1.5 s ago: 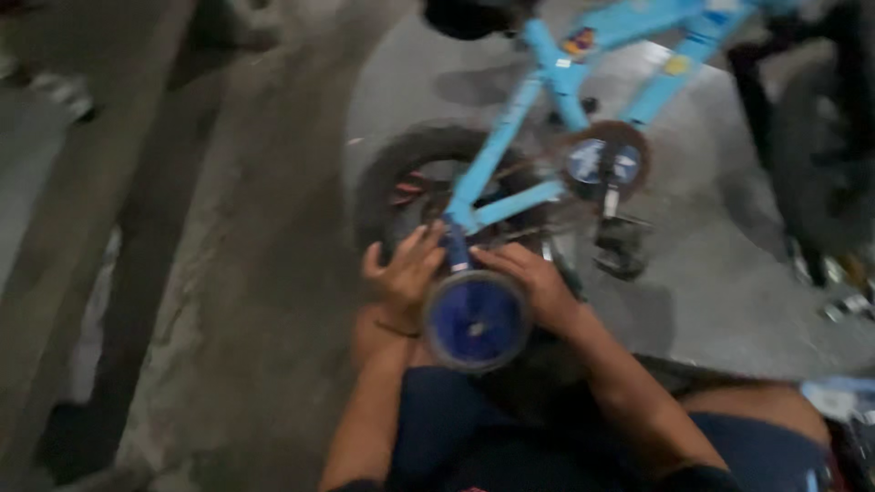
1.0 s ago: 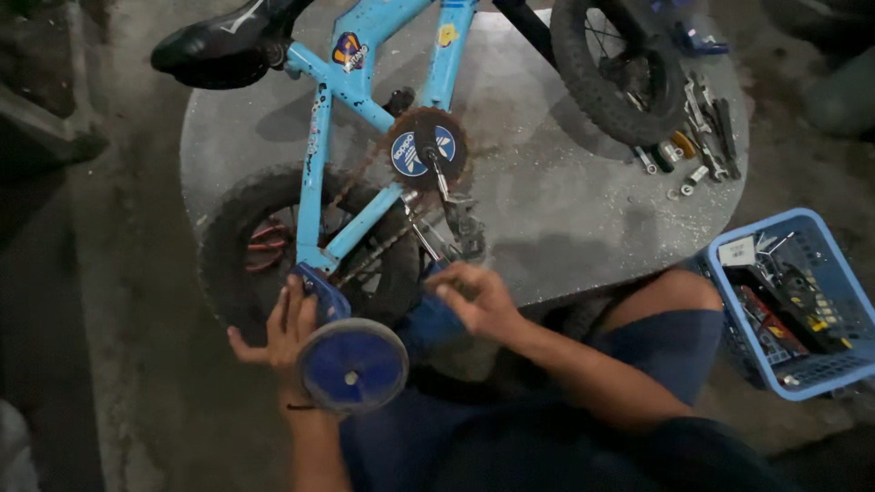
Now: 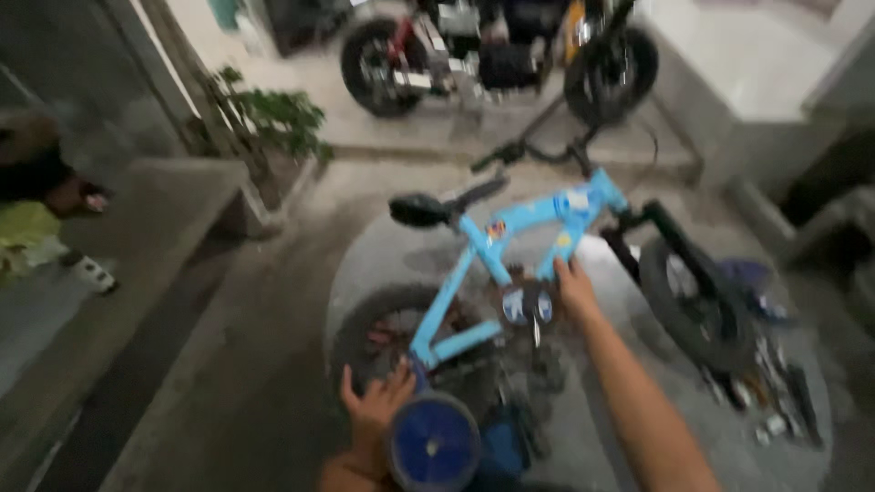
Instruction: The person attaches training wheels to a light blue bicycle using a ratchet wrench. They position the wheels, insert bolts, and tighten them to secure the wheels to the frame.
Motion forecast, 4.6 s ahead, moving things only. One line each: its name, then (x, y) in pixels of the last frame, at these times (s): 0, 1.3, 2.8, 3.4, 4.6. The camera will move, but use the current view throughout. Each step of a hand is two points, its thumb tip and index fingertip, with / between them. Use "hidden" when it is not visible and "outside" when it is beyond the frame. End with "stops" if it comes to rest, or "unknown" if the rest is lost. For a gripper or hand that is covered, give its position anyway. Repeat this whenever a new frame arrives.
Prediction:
light blue child's bicycle: (498, 271) (499, 268) (507, 269) (511, 266) (554, 283)
blue training wheel with bracket: (432, 443) (470, 441) (557, 480) (582, 478) (682, 425)
left hand: (413, 387)/(410, 371) (433, 388)/(427, 372) (497, 414)/(492, 413) (510, 402)/(499, 406) (514, 417)/(489, 400)
right hand: (556, 256)/(559, 245) (518, 377)/(514, 386) (532, 226)/(537, 216) (603, 471)/(614, 446) (688, 456)/(712, 408)

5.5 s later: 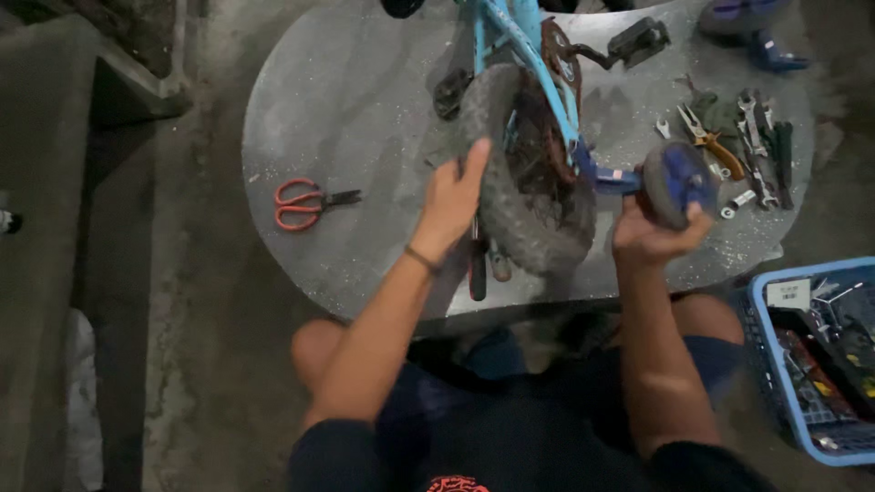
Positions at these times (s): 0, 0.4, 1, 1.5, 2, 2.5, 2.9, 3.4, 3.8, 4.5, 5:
light blue child's bicycle: (526, 48) (510, 52) (505, 72) (499, 73) (501, 73) (512, 80) (511, 67) (481, 79) (447, 114) (470, 116) (475, 123)
blue training wheel with bracket: (681, 186) (659, 213) (649, 210) (648, 235) hidden hidden hidden hidden (664, 150) (676, 144) (692, 164)
left hand: (484, 144)/(479, 168) (468, 221)/(467, 244) (482, 296)/(485, 277) (484, 296)/(485, 274) (491, 288)/(489, 278) (364, 187)/(369, 189) outside/(429, 34) (409, 31)/(398, 52) (363, 118)/(370, 124) (386, 114)/(393, 119) (373, 255)/(370, 242)
right hand: (699, 210)/(699, 166) (712, 234)/(683, 188) (683, 223)/(648, 186) (691, 258)/(726, 232) (459, 28)/(479, 25) (460, 27)/(470, 35) (464, 34)/(477, 37) (428, 56)/(436, 51) (379, 129)/(404, 106) (469, 288)/(490, 237) (489, 305)/(480, 272)

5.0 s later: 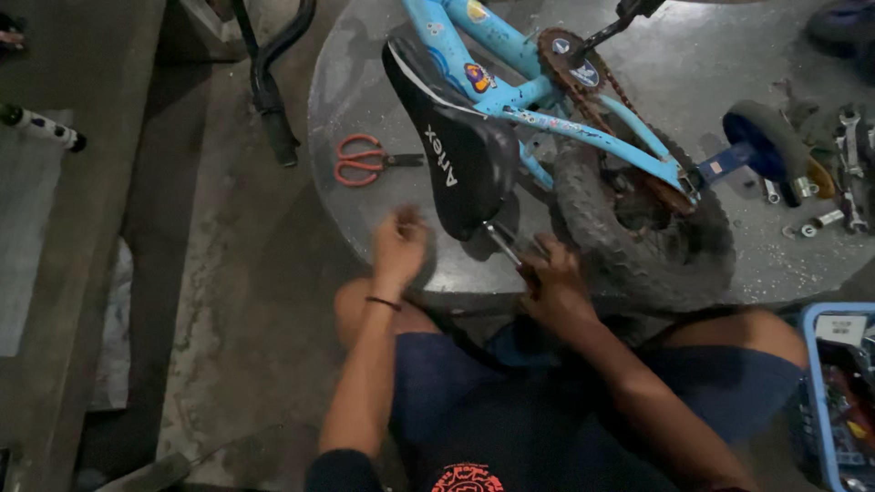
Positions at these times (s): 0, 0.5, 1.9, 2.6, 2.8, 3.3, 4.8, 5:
ratchet wrench with red and black handle: (514, 254) (529, 253) (768, 373) (811, 406) (774, 383) (743, 356) (741, 365) (726, 356)
long chrome socket: (489, 227) (484, 224) (761, 326) (815, 360) (772, 330) (733, 296) (722, 334) (706, 326)
green-handled screwdriver: hidden hidden hidden hidden (489, 189) hidden (383, 156) (376, 158)
left hand: (418, 222)/(416, 209) (495, 224)/(475, 214) (528, 236)/(536, 212) (473, 213)/(484, 183) (500, 213)/(500, 197) (741, 317)/(788, 276) (397, 168)/(369, 163) (387, 165)/(361, 160)
right hand: (528, 289)/(523, 255) (535, 282)/(536, 269) (731, 388)/(726, 371) (765, 411)/(763, 385) (746, 392)/(741, 365) (753, 377)/(714, 338) (734, 346)/(712, 326) (743, 344)/(717, 322)

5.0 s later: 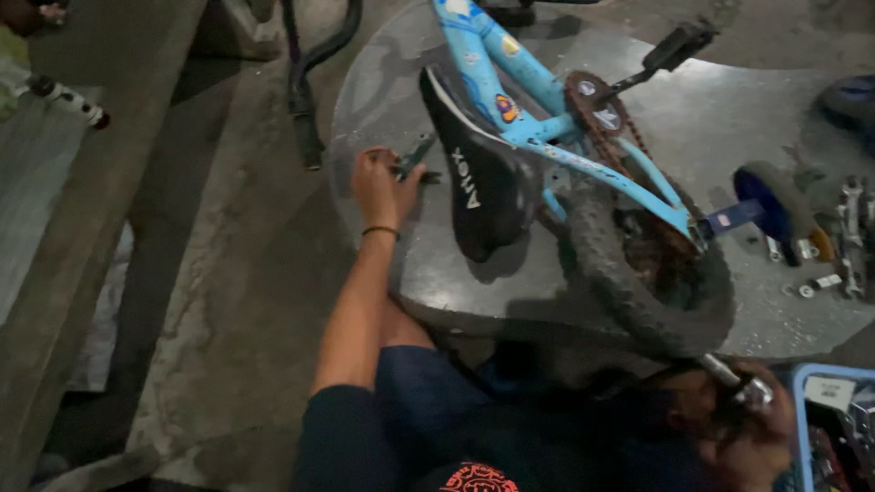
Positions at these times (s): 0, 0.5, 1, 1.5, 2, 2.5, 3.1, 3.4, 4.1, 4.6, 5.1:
ratchet wrench with red and black handle: (738, 406) (708, 368) (717, 409) outside outside outside outside outside outside outside outside
long chrome socket: (720, 372) (697, 335) (710, 382) (594, 278) hidden hidden hidden hidden hidden hidden hidden
shiny silver socket: (826, 283) (826, 283) (826, 283) (826, 283) (826, 283) (826, 283) outside outside outside outside outside
green-handled screwdriver: (409, 161) (447, 168) stops
left hand: (419, 170)/(395, 161) (694, 358)/(715, 312) (712, 403)/(717, 374) (596, 287)/(597, 266) (545, 270)/(539, 264) (871, 342)/(872, 327) (842, 278)/(826, 277) outside outside outside outside
right hand: (757, 396)/(732, 370) (739, 369)/(711, 335) (751, 404)/(714, 369) outside outside outside outside outside outside outside outside

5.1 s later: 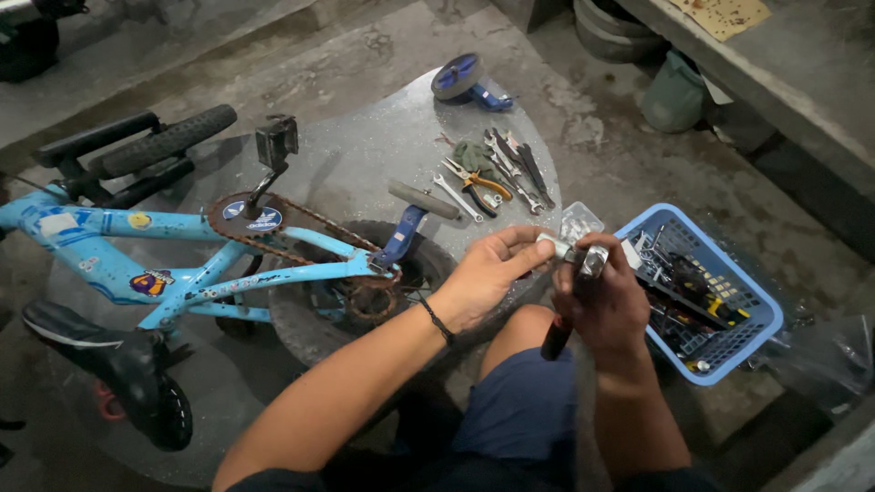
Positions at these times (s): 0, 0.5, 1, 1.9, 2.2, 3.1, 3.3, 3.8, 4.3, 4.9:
ratchet wrench with red and black handle: (574, 301) (571, 311) (606, 318) (645, 358) (621, 352) (570, 350) (553, 376) (475, 321) (447, 258) (528, 274)
shiny silver socket: (555, 247) (551, 262) (641, 260) (665, 305) (666, 301) (542, 339) (529, 372) (456, 288) (387, 235) (451, 230)
left hand: (545, 248)/(554, 238) (545, 279)/(551, 250) (564, 237)/(570, 201) (499, 205)/(502, 201) (523, 225)/(521, 223) (513, 358)/(509, 337) (499, 401)/(498, 378) (385, 300)/(374, 275) (362, 291)/(365, 259) (433, 186)/(378, 140)
right hand: (615, 266)/(583, 242) (610, 273)/(578, 254) (705, 290)/(651, 251) (681, 320)/(667, 299) (687, 314)/(653, 295) (541, 356)/(541, 322) (532, 394)/(521, 358) (455, 287)/(452, 284) (381, 247)/(388, 235) (527, 206)/(522, 214)

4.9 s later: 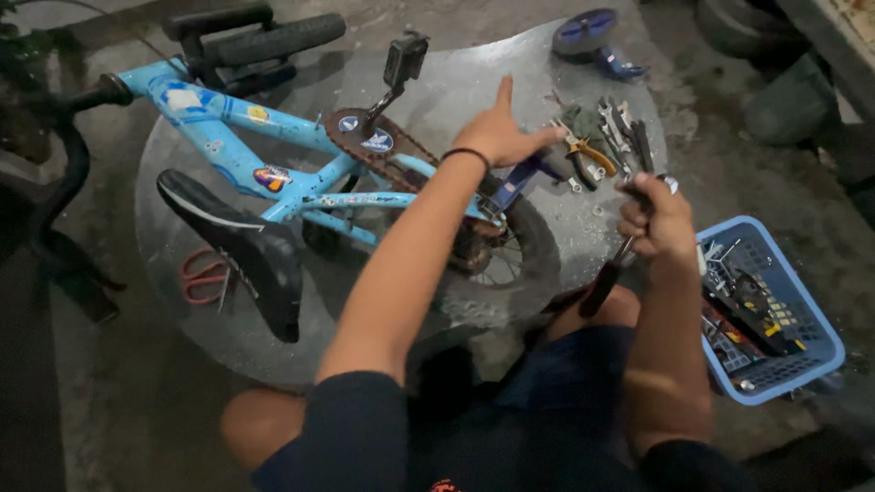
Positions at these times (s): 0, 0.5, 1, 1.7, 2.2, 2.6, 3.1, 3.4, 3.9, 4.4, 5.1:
blue training wheel with bracket: (544, 159) (543, 132) (533, 128) (526, 126) (505, 142) (522, 126) (533, 134) (534, 137) (535, 134) (535, 139) (529, 128)
ratchet wrench with red and black handle: (626, 247) (618, 250) (551, 213) (540, 180) (561, 207) (562, 199) (558, 215) (565, 228) (568, 218) (557, 201) (554, 202)
shiny silver socket: (561, 188) (613, 193) (513, 189) (494, 174) (493, 180) (493, 190) (493, 190) (498, 192) (499, 190) (499, 182) (493, 185)
left hand: (556, 138)/(499, 81) (540, 133)/(528, 107) (520, 129)/(513, 105) (520, 125)/(511, 104) (488, 196)/(478, 192) (491, 219)/(476, 212) (487, 210)/(477, 191) (488, 211)/(486, 185) (494, 213)/(486, 186) (499, 217)/(479, 200) (492, 216)/(475, 201)
right hand: (643, 178)/(634, 186) (626, 191)/(623, 190) (512, 195)/(520, 178) (499, 182)/(517, 166) (497, 184)/(507, 152) (506, 203)/(486, 164) (503, 202)/(496, 148) (533, 196)/(502, 153) (534, 182)/(528, 166) (523, 188)/(510, 156) (521, 191)/(500, 158)

